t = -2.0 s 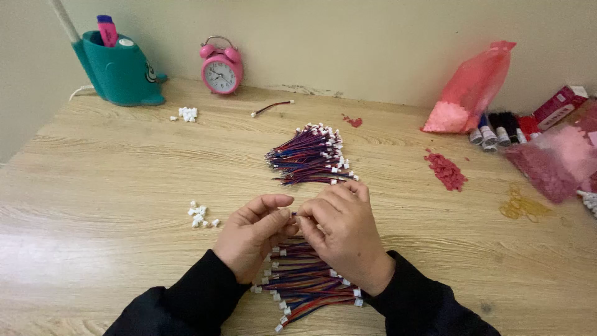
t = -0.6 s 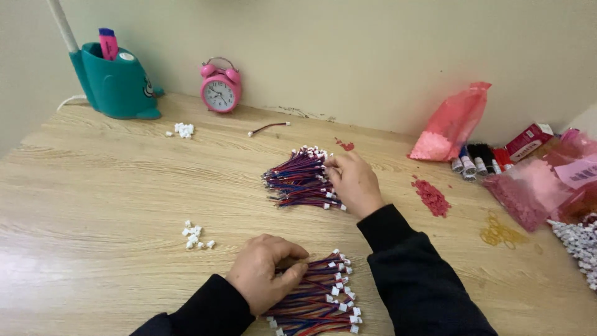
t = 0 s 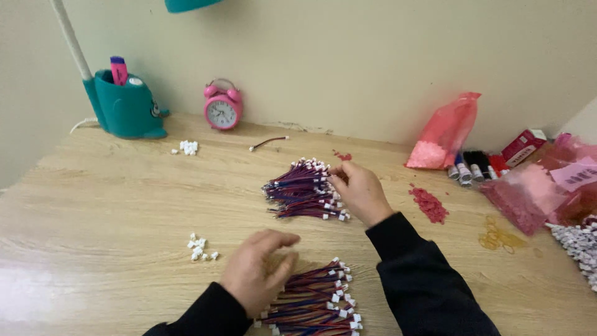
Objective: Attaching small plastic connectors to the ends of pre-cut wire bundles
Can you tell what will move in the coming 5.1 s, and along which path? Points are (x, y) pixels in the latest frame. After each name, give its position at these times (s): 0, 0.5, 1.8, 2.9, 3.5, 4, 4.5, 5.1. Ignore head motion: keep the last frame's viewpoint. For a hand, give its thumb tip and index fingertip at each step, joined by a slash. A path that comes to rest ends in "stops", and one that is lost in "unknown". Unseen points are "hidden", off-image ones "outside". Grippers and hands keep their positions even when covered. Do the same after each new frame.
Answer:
red and blue wire bundle with white plug: (315, 177) (338, 213) (304, 225) (297, 222) (297, 221) (297, 223) (299, 227) (304, 238)
left hand: (294, 254)/(298, 242) (329, 222)/(325, 186) (297, 228)/(303, 224) (285, 223)/(288, 221) (284, 222)/(285, 222) (282, 223)/(285, 224) (290, 228)/(293, 232) (174, 228)/(187, 219)
right hand: (330, 179)/(332, 174) (347, 221)/(347, 218) (308, 228)/(305, 230) (305, 223)/(301, 226) (301, 223)/(304, 233) (300, 222)/(301, 229) (302, 232)/(298, 235) (299, 235)/(297, 241)

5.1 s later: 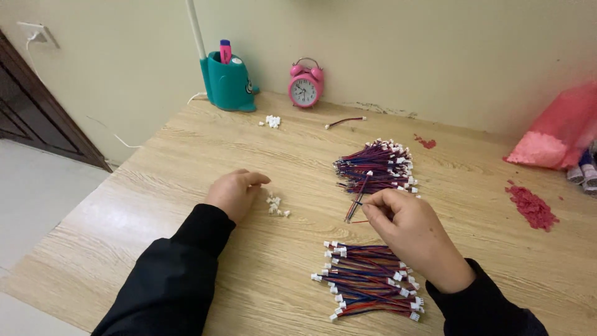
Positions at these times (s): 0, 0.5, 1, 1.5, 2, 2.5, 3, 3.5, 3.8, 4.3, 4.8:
red and blue wire bundle with white plug: (371, 211) (371, 212) (375, 211) (370, 214) (371, 215) (368, 214) (363, 214) (360, 206) stops
small white plastic connector: hidden hidden (349, 193) (352, 201) (353, 203) (353, 205) (353, 206) (344, 197) stops
left hand: (256, 187)/(267, 182) (269, 189)/(273, 185) (345, 196)/(347, 190) (346, 200)/(351, 196) (347, 201)/(355, 198) (350, 204)/(355, 200) (353, 205)/(355, 203) (340, 195)/(342, 193) (340, 198)/(343, 190) (341, 199)/(348, 191) (342, 198)/(348, 192)
right hand: (367, 207)/(364, 213) (369, 209)/(366, 217) (377, 207)/(376, 215) (373, 209)/(371, 216) (369, 207)/(368, 212) (371, 209)/(372, 215) (365, 207)/(363, 214) (361, 209)/(356, 210) (360, 208)/(356, 210) (364, 203)/(367, 207) (364, 203)/(366, 209)

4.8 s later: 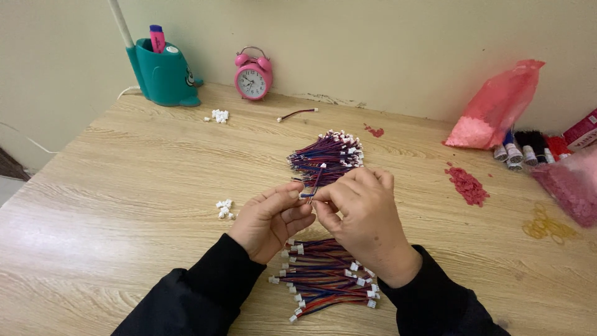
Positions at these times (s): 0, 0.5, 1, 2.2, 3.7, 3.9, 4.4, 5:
red and blue wire bundle with white plug: (313, 200) (315, 200) (315, 200) (324, 232) (316, 237) stops
small white plastic connector: (300, 195) (300, 196) (303, 198) hidden hidden hidden (285, 241) (285, 241)
red and blue wire bundle with white plug: (317, 183) (317, 183) (317, 183) (315, 190) (314, 207) (309, 205) (325, 194) (314, 207)
left hand: (295, 194)/(302, 187) (296, 197)/(303, 187) (298, 200)/(305, 190) (305, 222)/(309, 222) (318, 213)/(323, 210) (314, 209)/(317, 210) (292, 202)/(296, 204) (305, 205)/(311, 201)
right hand: (316, 198)/(318, 205) (319, 197)/(323, 205) (319, 194)/(321, 206) (323, 163)/(314, 160) (319, 209)/(311, 196) (313, 210)/(311, 188) (363, 184)/(359, 176) (318, 208)/(315, 211)

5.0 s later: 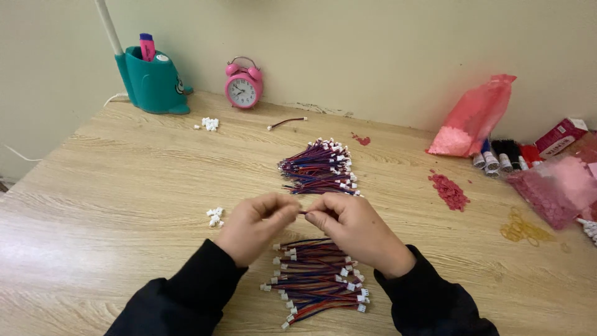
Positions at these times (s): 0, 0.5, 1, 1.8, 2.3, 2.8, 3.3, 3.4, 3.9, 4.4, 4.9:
small white plastic connector: hidden hidden hidden (217, 210) (254, 209) (298, 208) stops
left hand: (297, 211)/(302, 207) (293, 208)/(296, 204) (299, 205)/(300, 206) (213, 213)/(215, 209) (214, 189)/(214, 192) (293, 208)/(302, 203) (296, 212)/(300, 211) (297, 213)/(297, 217) (297, 211)/(296, 217) (287, 210)/(293, 203) (287, 211)/(296, 202)
right hand: (309, 213)/(307, 217) (313, 211)/(310, 215) (314, 210)/(307, 207) (312, 214)/(313, 220) (311, 213)/(314, 223) (316, 214)/(321, 225) (313, 216)/(315, 225) stops

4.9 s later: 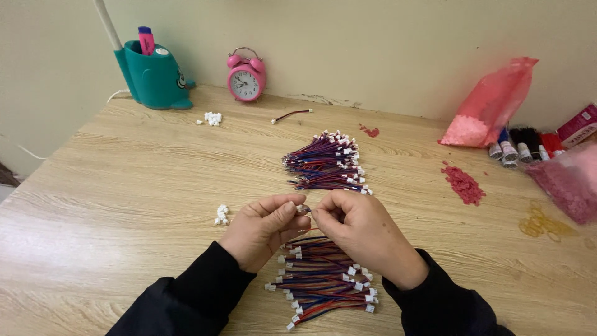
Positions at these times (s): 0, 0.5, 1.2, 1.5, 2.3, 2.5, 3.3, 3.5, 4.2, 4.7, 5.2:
right hand: (318, 213)/(322, 225) (319, 213)/(321, 225) (317, 216)/(321, 223) (317, 216)/(320, 224) (313, 219)/(317, 226) (314, 220)/(317, 225) (310, 213)/(310, 218) (308, 213)/(309, 218) (308, 212)/(307, 215) (306, 209)/(301, 203) (306, 212)/(307, 215)

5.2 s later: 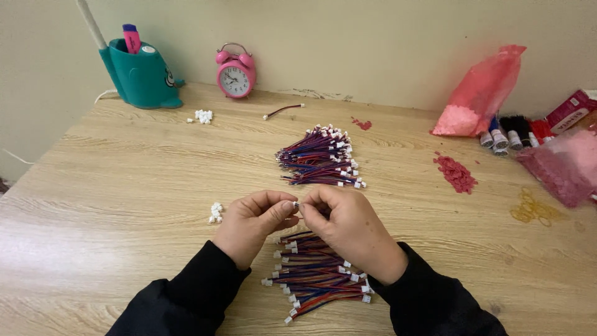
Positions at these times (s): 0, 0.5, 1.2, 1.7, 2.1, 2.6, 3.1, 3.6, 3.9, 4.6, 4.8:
red and blue wire bundle with white plug: (303, 209) (300, 208) (294, 203) (298, 204) (299, 203) (299, 206) (319, 231) (325, 238) (326, 242) (311, 245) (311, 245)
small white plastic connector: (295, 204) (294, 202) (284, 198) (287, 200) (288, 201) (292, 204) (293, 233) (290, 237) (288, 240) (281, 249) (281, 249)
red and blue wire bundle with white plug: hidden hidden hidden hidden hidden hidden hidden hidden (327, 166) (307, 196) (299, 198)
left hand: (291, 204)/(295, 199) (290, 202)/(295, 200) (278, 200)/(283, 192) (281, 203)/(286, 197) (282, 203)/(288, 197) (287, 206)/(289, 200) (296, 219)/(300, 221) (318, 262)/(326, 247) (320, 250)/(322, 232) (309, 201)/(312, 194) (307, 201)/(310, 197)
right hand: (300, 207)/(301, 210) (299, 203)/(294, 208) (292, 212)/(289, 212) (300, 206)/(305, 209) (299, 203)/(307, 209) (298, 205)/(305, 213) (345, 177)/(345, 177) (349, 171)/(350, 159) (350, 167)/(348, 163) (314, 202)/(308, 188) (313, 205)/(313, 185)

